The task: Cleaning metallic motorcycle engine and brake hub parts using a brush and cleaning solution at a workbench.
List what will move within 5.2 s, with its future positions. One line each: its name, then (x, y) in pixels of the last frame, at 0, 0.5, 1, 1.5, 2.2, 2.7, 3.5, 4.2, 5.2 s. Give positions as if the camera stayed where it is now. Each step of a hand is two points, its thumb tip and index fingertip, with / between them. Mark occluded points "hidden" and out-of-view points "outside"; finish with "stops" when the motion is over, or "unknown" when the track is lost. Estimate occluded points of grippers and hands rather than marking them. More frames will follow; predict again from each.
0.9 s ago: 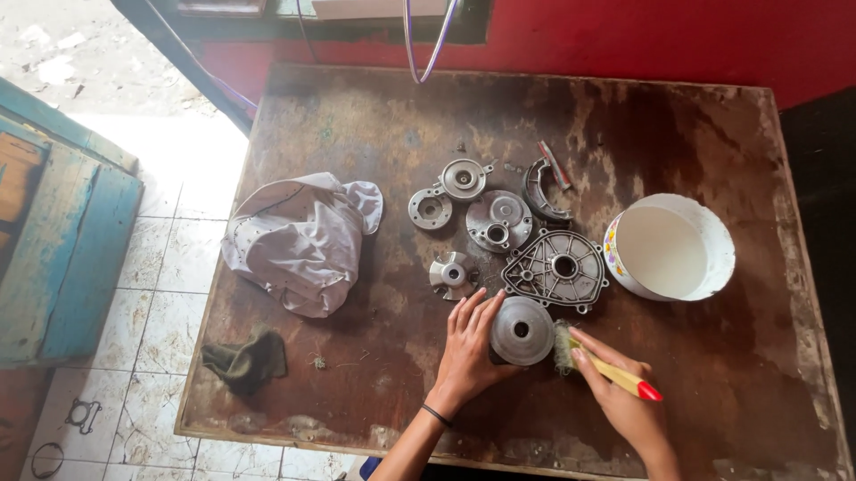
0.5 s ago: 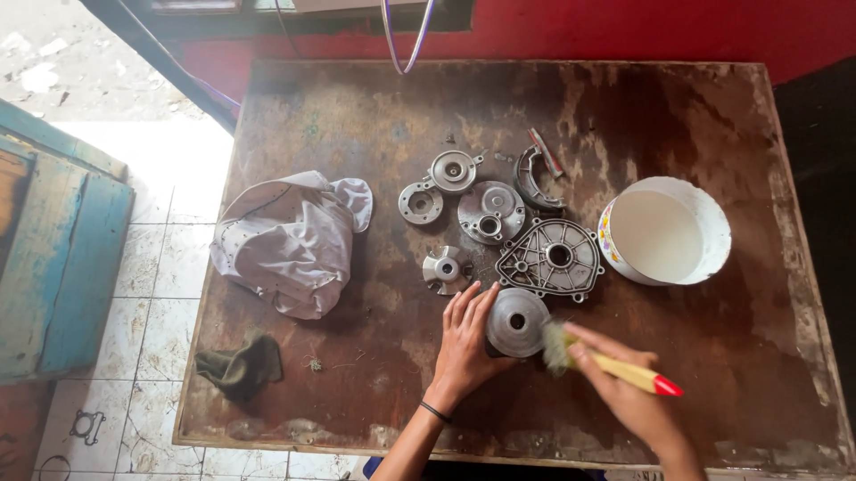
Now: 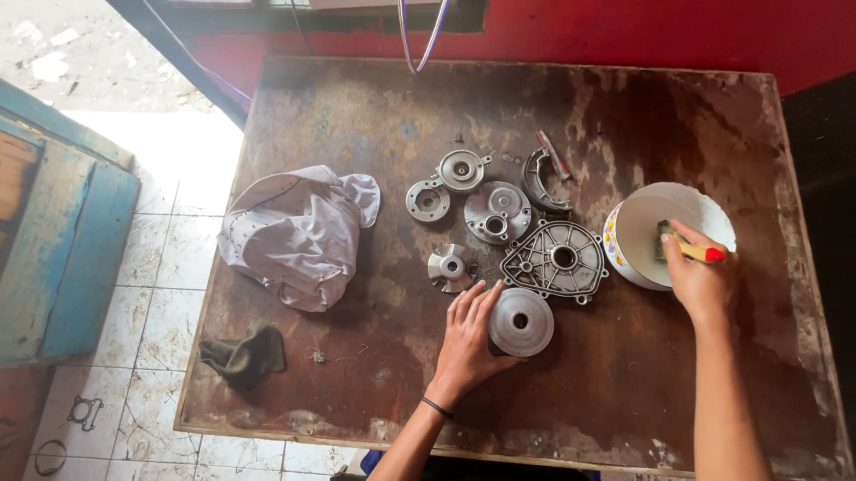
wooden paintbrush with red tip: (690, 250) (597, 362) (545, 377) (554, 364) (555, 357) (571, 366) (605, 376) (606, 378) (588, 384)
right hand: (667, 237)/(675, 222) (574, 324)/(581, 301) (515, 365)/(510, 337) (526, 345)/(538, 312) (522, 347)/(523, 317) (542, 355)/(541, 323) (568, 368)/(571, 338) (576, 368)/(576, 341) (557, 378)/(551, 352)

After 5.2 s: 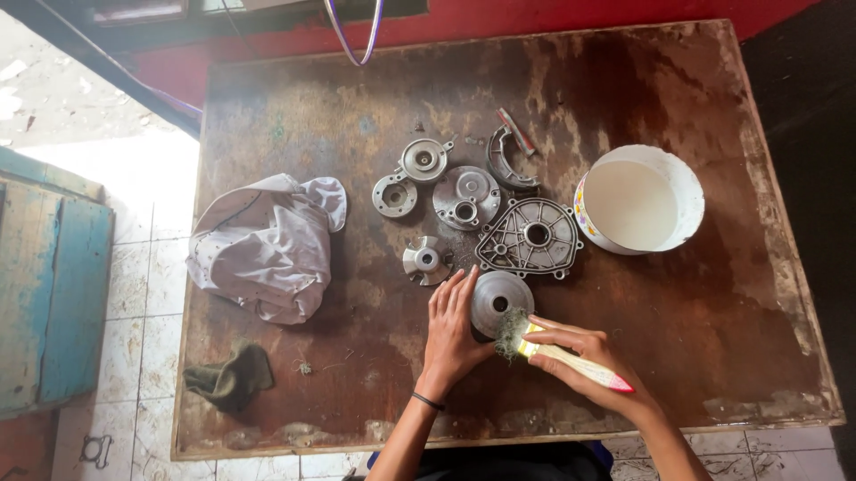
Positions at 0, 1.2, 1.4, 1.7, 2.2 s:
wooden paintbrush with red tip: (567, 359) (547, 374) (559, 355) (554, 349) (535, 356)
right hand: (536, 357)/(530, 332) (525, 362)/(525, 341) (531, 345)/(536, 324) (521, 348)/(525, 325) (507, 351)/(507, 330)

